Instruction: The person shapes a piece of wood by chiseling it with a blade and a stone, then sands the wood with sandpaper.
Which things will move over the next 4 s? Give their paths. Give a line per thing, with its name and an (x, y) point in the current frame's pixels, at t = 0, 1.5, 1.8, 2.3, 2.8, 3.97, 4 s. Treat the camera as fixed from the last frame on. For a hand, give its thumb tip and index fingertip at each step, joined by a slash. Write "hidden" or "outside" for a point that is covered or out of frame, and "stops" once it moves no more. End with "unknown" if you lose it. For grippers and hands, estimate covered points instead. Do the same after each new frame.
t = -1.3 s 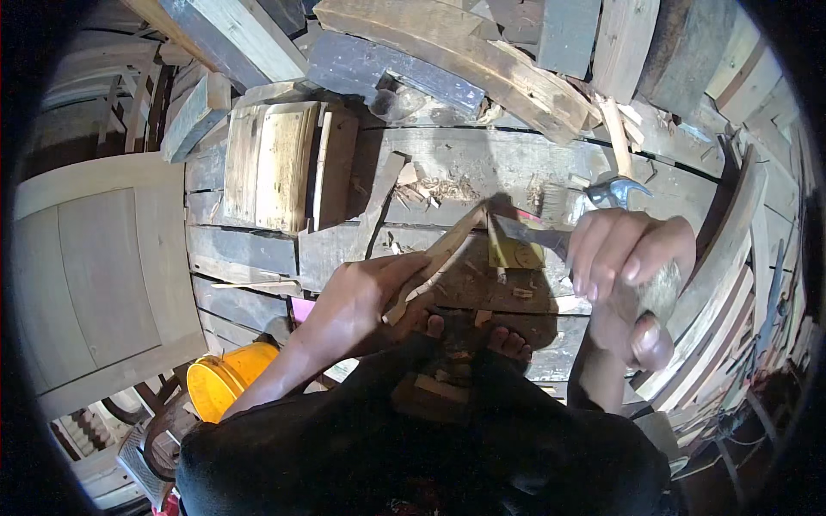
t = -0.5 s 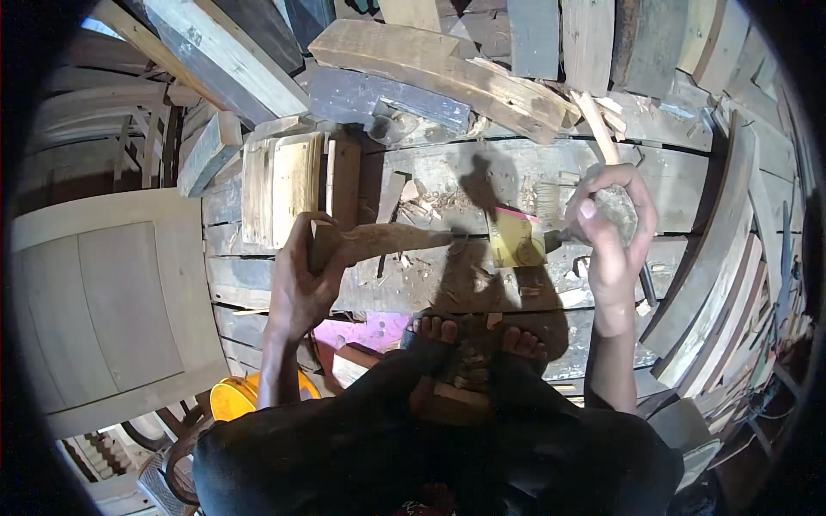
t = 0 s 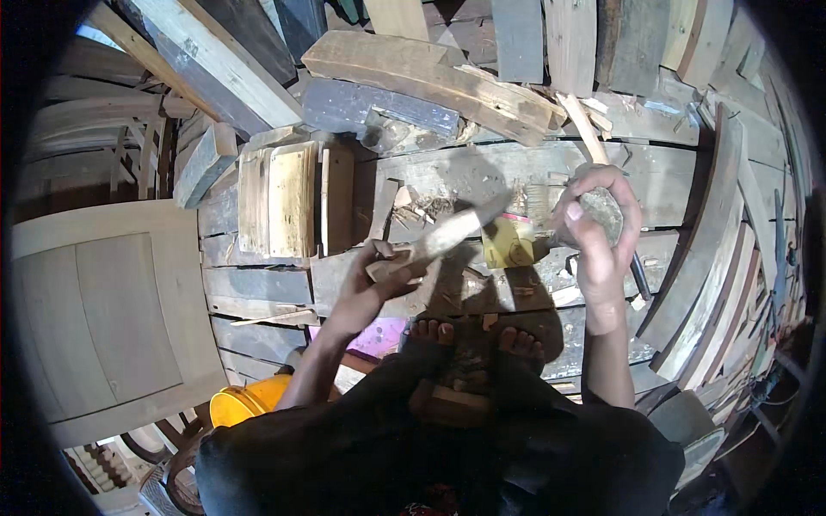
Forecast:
thin curved wood piece: (436, 240) (443, 253) (447, 262) (451, 259) (449, 260) stops
chisel with worn wooden handle: (581, 224) (603, 262) (566, 262) (522, 268) (509, 236) (553, 223) (560, 222)
left hand: (407, 273)/(397, 256) (415, 284)/(424, 261) (429, 285)/(433, 271) (443, 293)/(438, 274) (433, 292)/(435, 272) (425, 302)/(436, 265) (421, 298)/(437, 266)
right hand: (565, 211)/(574, 194) (694, 375)/(704, 284) (600, 351)/(636, 283) (501, 290)/(505, 261) (487, 258)/(489, 240) (591, 293)/(592, 246) (620, 336)/(626, 274)

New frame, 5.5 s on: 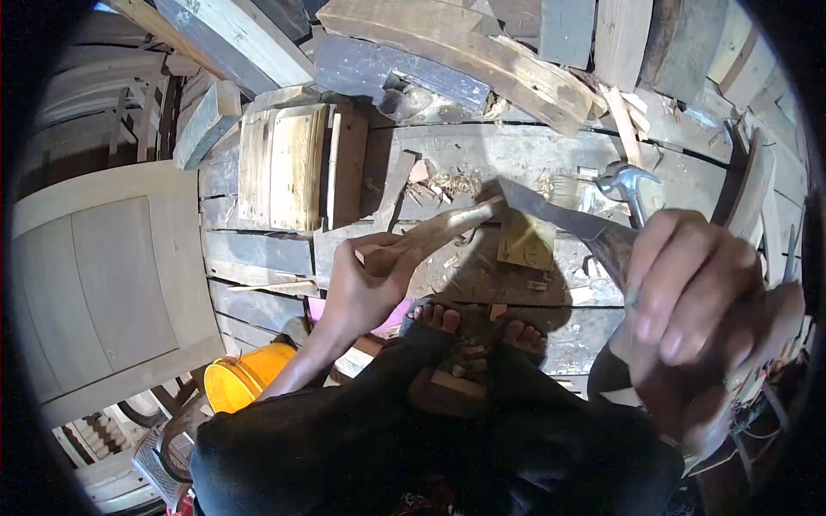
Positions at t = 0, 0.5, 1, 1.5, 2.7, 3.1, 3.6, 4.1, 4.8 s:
chisel with worn wooden handle: (630, 258) (579, 262) (553, 234) (542, 231) (606, 250) (599, 256) (621, 229) (657, 210) (566, 215)
left hand: (414, 255)/(398, 242) (417, 252)/(408, 243) (434, 258)/(418, 244) (417, 245)/(412, 237) (418, 256)/(411, 249) (425, 252)/(420, 246) (437, 243)/(428, 245) (434, 262)/(436, 244) (437, 254)/(434, 244)
right hand: (660, 339)/(660, 280) (627, 392)/(624, 385) (558, 275)/(538, 273) (535, 243)/(551, 204) (666, 334)/(653, 273) (660, 330)/(645, 291) (721, 285)/(722, 298) (752, 249)/(757, 257) (581, 220)/(586, 190)

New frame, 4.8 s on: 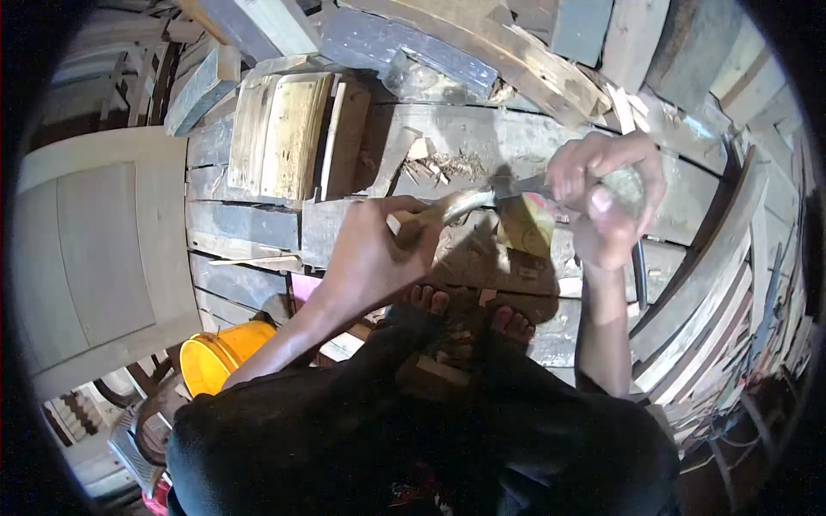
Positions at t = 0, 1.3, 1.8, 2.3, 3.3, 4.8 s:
thin curved wood piece: (441, 212) (449, 231) (443, 229) (453, 229) (445, 234) (442, 223)
chisel with worn wooden handle: (581, 187) (518, 208) (584, 226) (538, 220) (587, 224) (638, 244)
left hand: (433, 227)/(430, 218) (438, 252)/(440, 234) (426, 260)/(431, 238) (431, 251)/(434, 236) (432, 259)/(437, 235) (424, 251)/(427, 233)
right hand: (596, 192)/(600, 165) (484, 221)/(487, 198) (609, 256)/(618, 211) (514, 225)/(525, 216) (602, 268)/(623, 222) (698, 341)/(705, 284)

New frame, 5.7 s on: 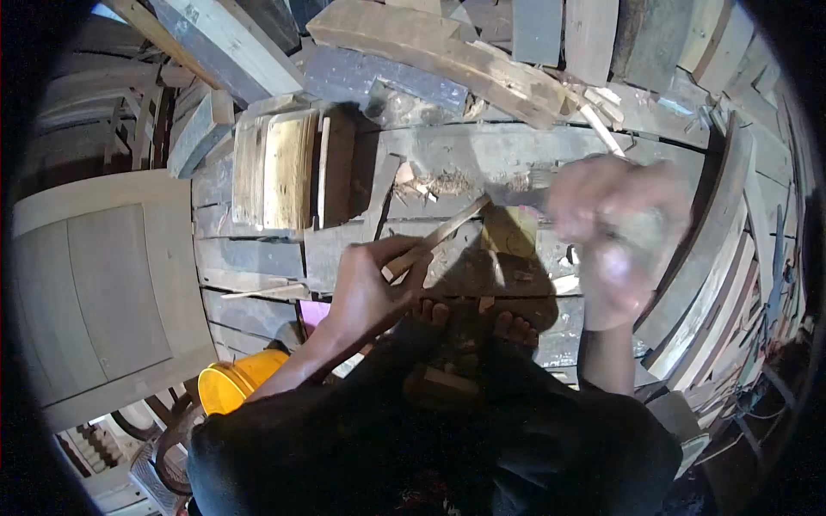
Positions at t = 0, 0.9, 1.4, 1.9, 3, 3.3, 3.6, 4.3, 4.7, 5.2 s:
chisel with worn wooden handle: (581, 212) (560, 204) (558, 206) (581, 198) (621, 249) (555, 217) (542, 220) (569, 224) (547, 213) (556, 209)
left hand: (424, 264)/(424, 248) (423, 263)/(423, 244) (418, 265)/(421, 245) (419, 265)/(422, 245) (426, 276)/(428, 247) (421, 273)/(422, 250) (429, 273)/(427, 249) (410, 278)/(411, 253) (420, 274)/(423, 249) (418, 270)/(420, 248)
right hand: (600, 268)/(605, 203) (574, 209)/(584, 195) (583, 233)/(586, 202) (667, 261)/(665, 209) (661, 357)/(656, 319) (575, 244)/(575, 214) (531, 247)/(531, 212) (597, 277)/(584, 256) (562, 246)/(572, 215) (611, 269)/(615, 229)

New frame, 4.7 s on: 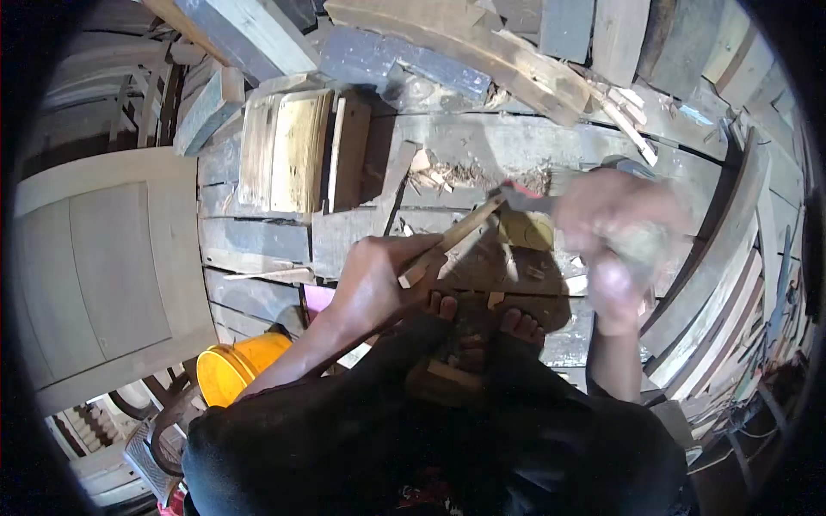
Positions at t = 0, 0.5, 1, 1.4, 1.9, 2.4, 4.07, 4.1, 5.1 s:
thin curved wood piece: (450, 239) (448, 240) (455, 235) (444, 236) (447, 231) (436, 222) stops
chisel with worn wooden handle: (583, 219) (596, 217) (612, 229) (581, 212) (593, 215) (585, 213) (611, 212) (588, 208) (585, 216)
left hand: (434, 266)/(438, 241) (431, 262)/(434, 239) (438, 263)/(442, 239) (434, 259)/(434, 241) (432, 256)/(430, 242) (420, 236)/(418, 226) (421, 238)/(415, 234) stops
right hand: (597, 257)/(609, 225) (646, 288)/(653, 246) (692, 346)/(677, 309) (618, 265)/(625, 235) (613, 272)/(621, 219) (608, 223)/(613, 193) (619, 263)/(616, 221) (596, 241)/(595, 204) (618, 338)/(634, 269)

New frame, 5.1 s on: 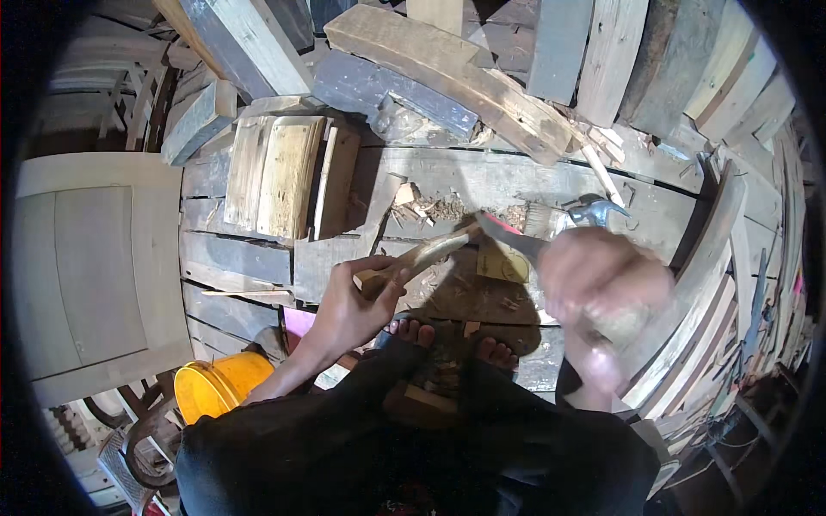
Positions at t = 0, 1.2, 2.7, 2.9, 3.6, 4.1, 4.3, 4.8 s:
thin curved wood piece: (417, 257) (422, 265) (427, 264) (429, 265) (426, 274) (431, 275) stops
chisel with worn wooden handle: (558, 264) (534, 248) (558, 278) (505, 260) (549, 260) (555, 273) (532, 261) (499, 269)
left hand: (405, 276)/(397, 269) (404, 296)/(411, 278) (414, 292)/(413, 272) (417, 292)/(417, 272) (395, 307)/(410, 275) (411, 304)/(415, 278) (408, 306)/(422, 277) (419, 296)/(425, 274)
right hand: (584, 366)/(598, 309) (533, 263)/(537, 235) (628, 381)/(640, 331) (485, 293)/(494, 256) (601, 349)/(602, 281) (629, 385)/(627, 308) (544, 297)/(542, 254) (475, 292)/(481, 263)

